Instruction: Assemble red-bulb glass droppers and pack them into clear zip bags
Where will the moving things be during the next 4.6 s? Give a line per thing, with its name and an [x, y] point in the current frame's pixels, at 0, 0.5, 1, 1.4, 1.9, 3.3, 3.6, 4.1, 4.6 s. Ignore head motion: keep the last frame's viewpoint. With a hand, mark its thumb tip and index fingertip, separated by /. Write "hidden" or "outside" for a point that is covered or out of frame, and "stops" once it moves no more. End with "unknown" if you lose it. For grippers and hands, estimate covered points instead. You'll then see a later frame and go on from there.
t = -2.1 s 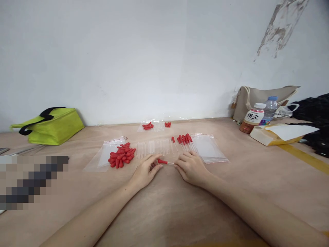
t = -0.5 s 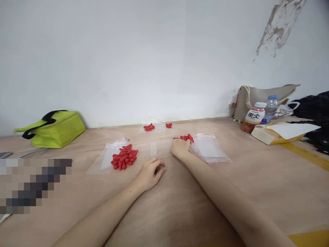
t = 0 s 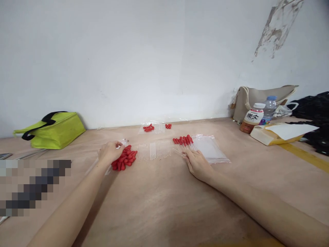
red rubber bulb: hidden hidden hidden [161, 177] [160, 172] [160, 177] [161, 177] [178, 141] [181, 141]
clear glass dropper tube: [181, 153] [182, 155] [180, 158] [179, 160] [170, 168] [170, 175] [170, 174] [183, 146] hidden
left hand: [125, 145]/[122, 146] [126, 146]/[121, 149] [150, 163]/[151, 166] [166, 179]/[167, 176] [166, 175]/[163, 175] [168, 177]/[166, 181] [168, 177]/[170, 177] [160, 167]/[161, 165] [161, 169]/[164, 170]
right hand: [185, 157]/[182, 154] [187, 159]/[183, 155] [188, 160]/[183, 159] [184, 161]/[179, 160] [178, 170]/[172, 169] [174, 175]/[170, 178] [174, 176]/[170, 176] [184, 148]/[182, 150] [181, 144]/[182, 143]

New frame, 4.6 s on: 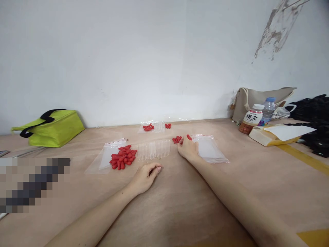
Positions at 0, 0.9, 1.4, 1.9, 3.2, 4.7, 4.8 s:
red rubber bulb: hidden hidden [127, 142] [159, 162] [163, 171] [181, 136] [184, 135]
clear glass dropper tube: hidden hidden [173, 147] [182, 154] [173, 170] [187, 142] [189, 140]
left hand: [161, 168]/[163, 170] [134, 145]/[133, 145] [134, 144]/[129, 144] [156, 158]/[158, 157] [165, 172]/[168, 174] [165, 171]/[167, 165] [166, 172]/[168, 170]
right hand: [181, 144]/[181, 143] [171, 146]/[173, 146] [175, 146]/[177, 149] [184, 158]/[182, 156] [178, 169]/[175, 171] [187, 143]/[187, 148] [188, 141]/[188, 145]

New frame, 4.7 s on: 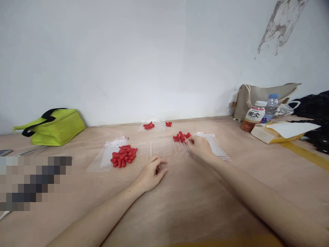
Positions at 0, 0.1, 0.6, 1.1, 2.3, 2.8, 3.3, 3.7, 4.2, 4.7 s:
red rubber bulb: [181, 134] [184, 133] [187, 139] hidden hidden hidden hidden hidden hidden hidden
red rubber bulb: hidden hidden hidden hidden [127, 143] [144, 146] [157, 160] [158, 163] stops
clear glass dropper tube: hidden hidden hidden hidden [182, 150] [180, 151] [178, 153] [178, 154] [172, 160] [172, 162]
left hand: [166, 169]/[168, 164] [166, 170]/[168, 169] [166, 170]/[168, 170] [166, 170]/[168, 170] [126, 146]/[129, 147] [145, 145]/[149, 141] [156, 161]/[157, 157] [157, 164]/[158, 161] stops
right hand: [187, 141]/[187, 146] [189, 139]/[189, 144] [187, 142]/[187, 140] [178, 144]/[181, 146] [187, 155]/[186, 157] [187, 156]/[182, 153] [187, 158]/[181, 156] [187, 159]/[181, 157] [182, 163]/[177, 162] [180, 164]/[176, 163]

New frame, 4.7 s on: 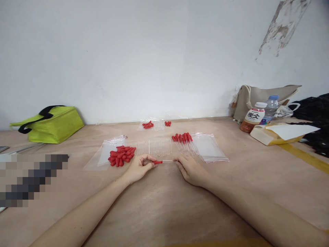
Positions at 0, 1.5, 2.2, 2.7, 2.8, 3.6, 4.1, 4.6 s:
red rubber bulb: [158, 163] [158, 163] [158, 164] [157, 168] [157, 169] [157, 171] [180, 132] [181, 138]
clear glass dropper tube: [170, 161] [170, 163] [169, 165] [168, 167] [168, 168] [168, 170] [184, 139] hidden
left hand: [157, 164]/[156, 162] [155, 165]/[156, 162] [162, 167]/[163, 164] [163, 170]/[164, 167] [164, 171]/[165, 168] [164, 173]/[166, 171] [160, 167]/[160, 160] [162, 170]/[155, 172]
right hand: [179, 164]/[174, 162] [178, 165]/[174, 165] [177, 166]/[173, 167] [175, 168]/[172, 170] [175, 169]/[171, 171] [172, 171]/[170, 174] [184, 142]/[183, 145] [180, 142]/[182, 139]

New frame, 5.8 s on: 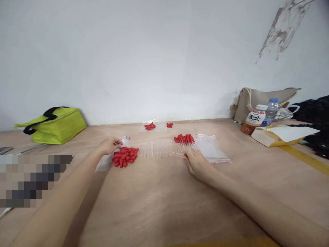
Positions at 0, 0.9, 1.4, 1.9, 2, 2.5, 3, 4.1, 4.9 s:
red rubber bulb: [115, 144] [156, 157] [160, 166] [162, 166] [162, 167] [163, 172] [163, 174] [186, 137] hidden
clear glass dropper tube: [179, 154] [179, 158] [174, 165] [173, 166] [172, 166] [171, 170] [172, 173] [189, 143] hidden
left hand: [123, 147]/[123, 146] [158, 160]/[159, 156] [165, 169]/[159, 169] [167, 171]/[167, 166] [167, 170]/[168, 169] [167, 173]/[169, 175] [169, 176]/[168, 178] [164, 170]/[167, 170] [164, 170]/[167, 170]
right hand: [185, 157]/[185, 160] [187, 162]/[180, 159] [180, 166]/[176, 166] [178, 168]/[174, 168] [179, 168]/[174, 169] [180, 167]/[172, 168] [181, 171]/[174, 172] [187, 141]/[187, 139] [175, 145]/[176, 147]

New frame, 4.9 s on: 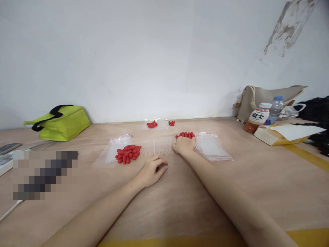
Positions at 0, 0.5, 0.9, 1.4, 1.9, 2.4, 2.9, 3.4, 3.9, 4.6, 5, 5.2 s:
red rubber bulb: hidden hidden [125, 150] [124, 151] [156, 152] [162, 163] [164, 163] [165, 166] [164, 167] [164, 166] [179, 136] [176, 137]
clear glass dropper tube: hidden [179, 143] [185, 148] [184, 150] [181, 155] [175, 163] [174, 162] [174, 165] [173, 167] [172, 166] [184, 143] [178, 143]
left hand: [166, 167]/[169, 167] [141, 147]/[139, 149] [132, 154]/[125, 154] [128, 157]/[124, 153] [153, 155]/[152, 155] [165, 164]/[166, 166] [166, 164]/[168, 164] [168, 167]/[170, 168] [169, 168]/[170, 170] [168, 169]/[169, 168] [165, 166]/[166, 162] [165, 166]/[166, 165]
right hand: [177, 143]/[178, 145] [182, 145]/[184, 146] [190, 153]/[188, 150] [190, 153]/[186, 150] [187, 157]/[183, 157] [181, 164]/[178, 165] [181, 164]/[177, 165] [179, 165]/[176, 167] [178, 167]/[176, 169] [176, 169]/[176, 171] [183, 143]/[182, 143] [177, 141]/[178, 140]

